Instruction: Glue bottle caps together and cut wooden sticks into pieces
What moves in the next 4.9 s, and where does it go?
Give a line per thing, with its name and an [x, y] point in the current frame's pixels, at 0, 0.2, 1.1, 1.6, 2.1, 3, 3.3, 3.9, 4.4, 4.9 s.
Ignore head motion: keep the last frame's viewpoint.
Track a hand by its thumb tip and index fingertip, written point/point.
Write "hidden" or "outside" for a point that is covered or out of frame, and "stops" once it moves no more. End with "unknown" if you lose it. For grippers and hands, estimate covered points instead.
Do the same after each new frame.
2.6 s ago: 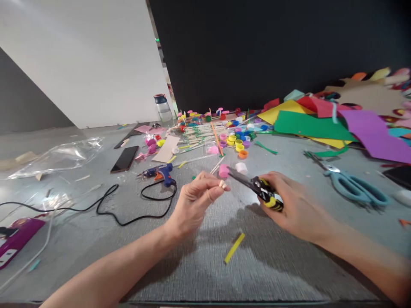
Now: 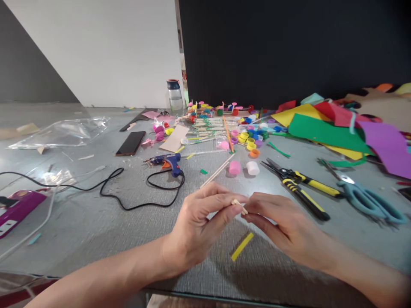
black and yellow snips: [297, 182] [297, 182] [297, 182] [297, 182] [297, 182] [296, 180] [301, 184] [275, 181] [270, 186] [271, 193]
bunch of thin wooden sticks: [240, 207] [242, 208] [238, 201] [242, 187] [243, 194] [231, 159] [232, 162] [227, 155] [233, 162] [243, 172]
left hand: [241, 205]/[254, 201] [243, 209]/[255, 203] [240, 199]/[251, 205] [234, 184]/[237, 186] [241, 194]/[236, 204] [225, 177]/[233, 184] [226, 179]/[234, 187] [220, 170]/[228, 180] [227, 177]/[234, 190] [235, 187]/[242, 200]
right hand: [246, 216]/[243, 222] [248, 217]/[248, 226] [248, 207]/[246, 217] [250, 189]/[250, 200] [248, 193]/[251, 203] [296, 188]/[299, 176] [304, 193]/[302, 179] [276, 193]/[258, 175] [270, 196]/[254, 176] [270, 203]/[250, 186]

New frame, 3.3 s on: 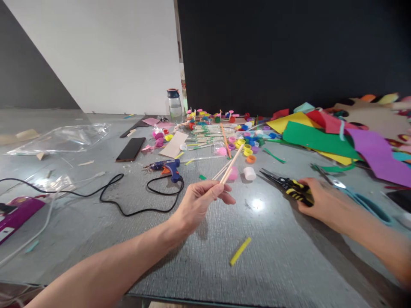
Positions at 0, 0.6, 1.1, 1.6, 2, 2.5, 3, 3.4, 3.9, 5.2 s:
black and yellow snips: [295, 188] [270, 186] [267, 191] [267, 197] [270, 199] [270, 200] [268, 202] [263, 199] [265, 201] [291, 183]
bunch of thin wooden sticks: [230, 168] [224, 161] [231, 168] [240, 178] [242, 179] [242, 180] [242, 183] [237, 180] [237, 186] [239, 177]
left hand: [225, 184]/[232, 192] [219, 176]/[226, 185] [225, 182]/[231, 195] [233, 191]/[240, 204] [232, 194]/[238, 207] [233, 194]/[237, 208] [235, 197]/[239, 211] [231, 193]/[232, 206] [233, 195]/[234, 208] [229, 190]/[233, 206]
right hand: [299, 197]/[296, 184] [271, 198]/[254, 180] [266, 200]/[251, 181] [266, 207]/[247, 191] [266, 208]/[248, 194] [263, 208]/[250, 198] [262, 208]/[255, 202] [258, 205]/[250, 194] [261, 206]/[254, 194] [282, 192]/[277, 178]

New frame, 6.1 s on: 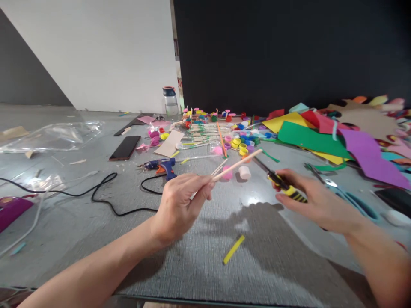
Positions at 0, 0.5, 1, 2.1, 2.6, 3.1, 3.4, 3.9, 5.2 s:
black and yellow snips: [284, 187] [271, 203] [266, 203] [261, 205] [265, 202] [265, 201] [265, 202] [262, 201] [287, 183]
bunch of thin wooden sticks: [228, 170] [235, 179] [231, 184] [229, 182] [229, 187] [229, 187] [230, 187] [230, 186] [238, 186]
left hand: [212, 185]/[214, 194] [220, 196]/[225, 197] [223, 196]/[225, 209] [223, 191]/[222, 210] [228, 186]/[235, 208] [229, 184]/[235, 205] [229, 186]/[237, 207] [226, 186]/[232, 206] [223, 197]/[227, 204]
right hand: [274, 193]/[270, 181] [259, 211]/[254, 196] [255, 213]/[247, 201] [252, 215]/[241, 197] [254, 212]/[244, 198] [254, 210]/[246, 203] [252, 208]/[250, 208] [251, 206]/[249, 205] [276, 188]/[290, 186]

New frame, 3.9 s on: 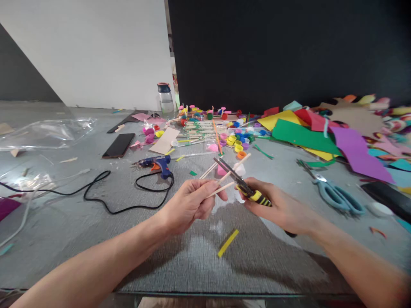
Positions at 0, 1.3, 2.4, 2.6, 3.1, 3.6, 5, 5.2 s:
black and yellow snips: [254, 195] [279, 178] [298, 183] [298, 183] [298, 183] [298, 183] [298, 183] [288, 182]
bunch of thin wooden sticks: [223, 181] [232, 181] [227, 191] [225, 191] [231, 190] [227, 196] [229, 197] [225, 193]
short wooden stick piece: hidden hidden [251, 192] [244, 182] [239, 188] [234, 200] hidden [240, 197]
left hand: [220, 181]/[225, 201] [217, 192]/[221, 199] [220, 202]/[214, 207] [221, 193]/[222, 203] [233, 193]/[240, 200] [234, 196]/[233, 209] [231, 200]/[236, 206] [229, 192]/[230, 199]
right hand: [244, 201]/[242, 200] [270, 184]/[283, 182] [244, 189]/[248, 199] [246, 183]/[243, 190] [239, 187]/[234, 196] [235, 189]/[237, 201] [230, 193]/[229, 200] [255, 173]/[252, 169]

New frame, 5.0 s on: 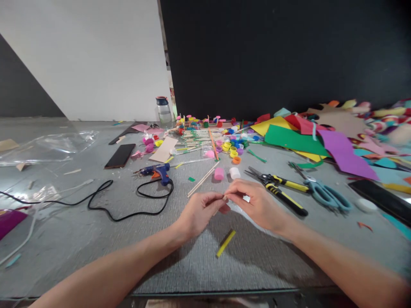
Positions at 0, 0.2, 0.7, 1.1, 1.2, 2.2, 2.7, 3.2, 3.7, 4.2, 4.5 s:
black and yellow snips: [274, 185] [274, 184] [273, 183] [273, 180] [274, 178] [243, 203] [244, 200] [244, 200] [242, 201] [246, 198] [255, 184]
bunch of thin wooden sticks: [225, 199] [221, 196] [206, 193] [204, 193] [203, 192] [218, 199] [219, 198] [216, 195] [217, 195] [217, 194] [210, 199]
left hand: [227, 202]/[232, 208] [224, 195]/[227, 202] [212, 188]/[215, 192] [210, 186]/[212, 190] [211, 186]/[212, 190] [217, 201]/[219, 212] [219, 198]/[221, 213] [218, 197]/[218, 210] [218, 196]/[219, 211] [218, 194]/[224, 200] [216, 189]/[214, 195]
right hand: [226, 195]/[225, 202] [248, 177]/[246, 173] [273, 189]/[277, 183] [275, 188]/[280, 182] [275, 183]/[279, 176] [251, 214]/[236, 191] [252, 208]/[240, 191] [250, 207]/[240, 188] [247, 211]/[238, 190] [251, 204]/[242, 191] [252, 189]/[252, 178]

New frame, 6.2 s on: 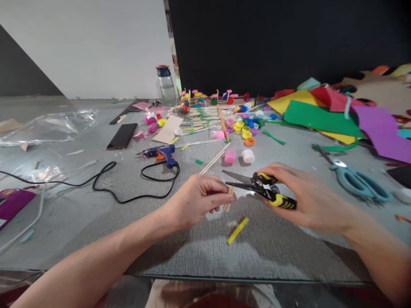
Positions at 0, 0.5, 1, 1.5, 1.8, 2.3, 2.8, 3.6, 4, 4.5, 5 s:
black and yellow snips: [267, 190] [268, 193] [266, 195] [266, 194] [265, 195] [260, 194] [258, 193] [258, 196] [258, 196] [259, 191] [255, 189]
left hand: [238, 200]/[234, 210] [237, 198]/[237, 209] [236, 199]/[233, 210] [235, 199]/[234, 209] [232, 197]/[232, 209] [232, 199]/[223, 212] [232, 196]/[231, 202] [232, 200]/[237, 200] [231, 198]/[232, 204] [232, 196]/[230, 207] [231, 196]/[226, 207]
right hand: [266, 202]/[256, 178] [269, 204]/[258, 181] [267, 208]/[256, 183] [264, 208]/[255, 183] [264, 205]/[253, 185] [260, 203]/[250, 187] [261, 198]/[253, 183] [263, 205]/[255, 184] [263, 204]/[253, 185] [266, 196]/[257, 185] [262, 197]/[255, 189]

